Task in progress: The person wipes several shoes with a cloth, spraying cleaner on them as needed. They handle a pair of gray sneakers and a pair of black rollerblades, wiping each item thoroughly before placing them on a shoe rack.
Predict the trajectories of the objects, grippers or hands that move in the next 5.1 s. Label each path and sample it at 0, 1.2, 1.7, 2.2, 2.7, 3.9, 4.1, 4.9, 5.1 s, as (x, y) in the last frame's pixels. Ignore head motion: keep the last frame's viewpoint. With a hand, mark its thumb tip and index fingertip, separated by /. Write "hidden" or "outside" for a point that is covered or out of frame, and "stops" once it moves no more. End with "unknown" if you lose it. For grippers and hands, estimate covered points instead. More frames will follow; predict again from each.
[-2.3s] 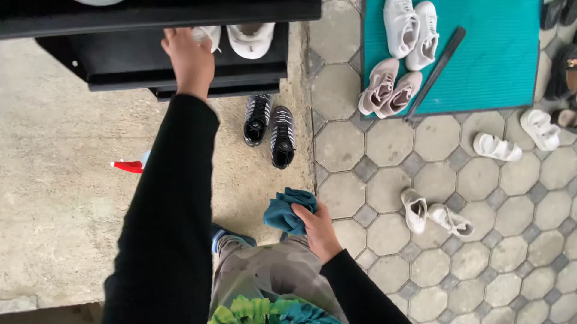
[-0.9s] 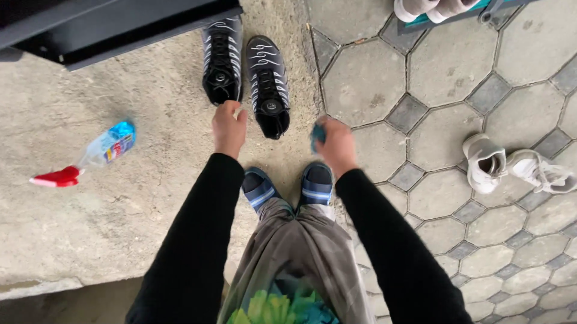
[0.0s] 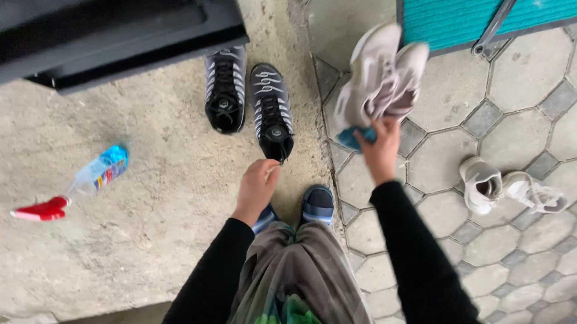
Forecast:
teal cloth: (353, 138) (233, 176) (230, 169) (215, 159) (171, 167) (244, 167) (249, 160) outside outside
spray bottle with red trigger: (83, 183) (83, 183) (84, 169) (156, 209) (153, 224) (98, 204) stops
pinkish-gray sneaker: (368, 76) (116, 161) (119, 163) (119, 163) (119, 163) (188, 144) (189, 157) outside hidden
pinkish-gray sneaker: (403, 83) (126, 134) (138, 133) stops
left hand: (277, 169)/(277, 163) (194, 184)/(178, 181) (107, 158)/(65, 173) (184, 194)/(174, 184) (190, 212)/(187, 202) (233, 143)/(234, 149) (219, 169)/(224, 171) outside outside
right hand: (355, 134)/(369, 121) (244, 179)/(223, 168) (228, 166)/(219, 154) (212, 152)/(214, 142) (169, 158)/(167, 144) (239, 166)/(244, 151) (245, 155)/(250, 145) outside outside

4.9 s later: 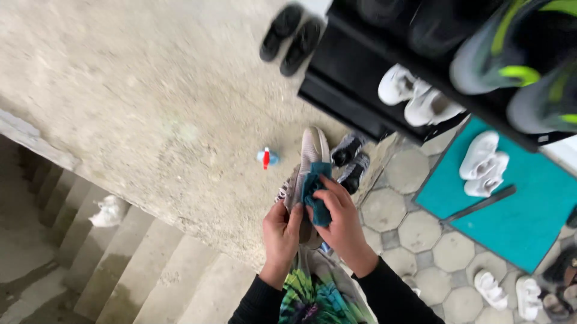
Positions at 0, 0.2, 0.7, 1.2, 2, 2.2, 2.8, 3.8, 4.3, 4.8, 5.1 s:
teal cloth: (316, 191) (312, 211) (376, 224) (321, 303) outside (532, 323) outside outside hidden hidden hidden
pinkish-gray sneaker: (307, 176) (303, 179) (307, 323) outside (367, 293) outside (387, 315) (332, 186) (253, 252) (248, 276) (242, 226)
left hand: (295, 208)/(297, 212) (285, 213)/(270, 238) (286, 323)/outside outside (300, 313)/outside outside outside (209, 313)/(206, 274) (215, 291)/(165, 237) outside (213, 297)/(180, 247)
right hand: (307, 207)/(314, 196) (319, 232)/(309, 205) (332, 254)/(372, 207) outside/(303, 307) outside (535, 307)/outside outside (468, 273)/outside unknown

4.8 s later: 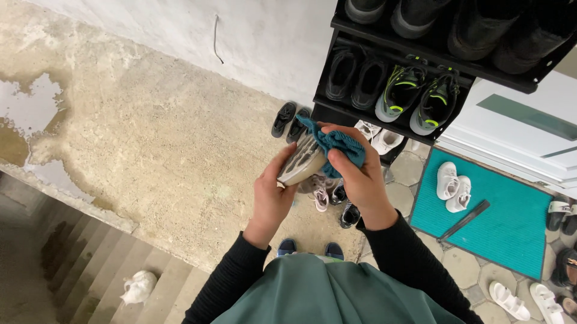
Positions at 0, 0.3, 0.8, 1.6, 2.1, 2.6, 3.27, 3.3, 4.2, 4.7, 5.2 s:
teal cloth: (338, 147) (303, 179) (339, 154) (301, 186) (322, 172) (339, 165) (396, 127) (393, 125) (355, 118) (300, 158) (303, 151)
pinkish-gray sneaker: (304, 162) (298, 154) (303, 165) (309, 158) (304, 172) (311, 183) (304, 150) (305, 150) (301, 153) (313, 143) (299, 152)
left hand: (300, 172)/(292, 149) (292, 177)/(287, 146) (296, 172)/(293, 152) (300, 179)/(298, 157) (306, 181)/(308, 157) (308, 181)/(312, 160) (273, 163)/(272, 156) (276, 163)/(273, 156) (297, 168)/(279, 155) (305, 171)/(286, 155) (307, 166)/(290, 155)
right hand: (332, 151)/(325, 130) (301, 210)/(288, 182) (327, 155)/(319, 140) (314, 218)/(294, 174) (313, 175)/(312, 159) (315, 191)/(319, 149) (368, 126)/(383, 110) (367, 126)/(381, 108) (360, 123)/(355, 109) (298, 166)/(292, 153) (309, 154)/(299, 147)

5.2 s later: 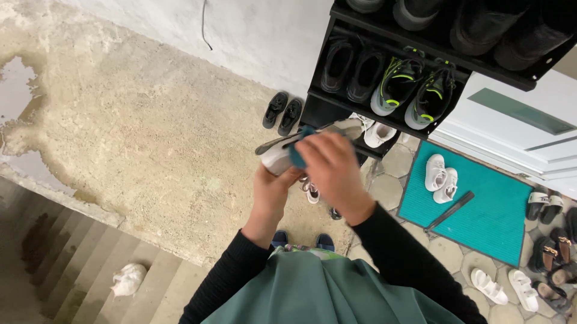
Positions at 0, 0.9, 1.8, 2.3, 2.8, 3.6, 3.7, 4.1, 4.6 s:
teal cloth: (301, 148) (303, 150) (303, 163) (285, 165) (288, 182) (310, 179) (307, 179) (291, 185) (307, 126)
pinkish-gray sneaker: (296, 148) (291, 154) (277, 156) (271, 167) (269, 162) (281, 149) (284, 151) (282, 123) (299, 153)
left hand: (304, 164)/(287, 151) (303, 173)/(289, 163) (291, 168)/(266, 147) (268, 162)/(272, 155) (269, 164)/(267, 160) (282, 178)/(285, 183) (271, 169)/(269, 163) (275, 155)/(272, 163) (288, 176)/(278, 183)
right hand: (307, 152)/(296, 145) (297, 156)/(293, 148) (289, 165)/(289, 144) (287, 167)/(284, 155) (295, 212)/(279, 181) (297, 190)/(293, 160) (297, 162)/(291, 155) (286, 194)/(285, 175) (312, 129)/(310, 119)

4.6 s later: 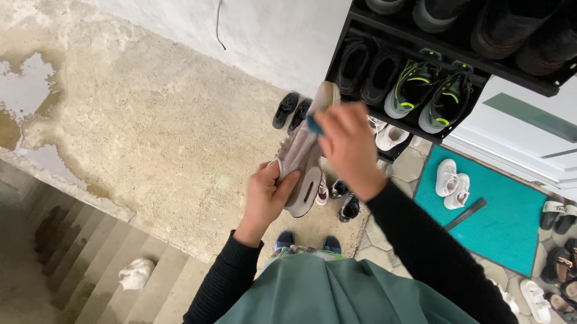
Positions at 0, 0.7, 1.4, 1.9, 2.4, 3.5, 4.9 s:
teal cloth: (315, 124) (316, 159) (390, 231) (402, 246) (408, 214) (365, 215) (352, 238)
pinkish-gray sneaker: (306, 151) (312, 182) (407, 175) (439, 188) (403, 156) (347, 97) hidden
pinkish-gray sneaker: (322, 191) (322, 191) (322, 191) (322, 191) (322, 191) (322, 191) (342, 193)
left hand: (294, 175)/(284, 182) (302, 198)/(286, 207) (391, 191)/(370, 201) (398, 198)/(382, 195) (380, 190)/(376, 183) (348, 100)/(343, 101) (331, 202)/(328, 206)
right hand: (320, 127)/(318, 117) (323, 163)/(321, 155) (370, 227)/(391, 214) (406, 223)/(408, 216) (406, 200)/(409, 195) (380, 214)/(368, 209) (358, 237)/(360, 236)

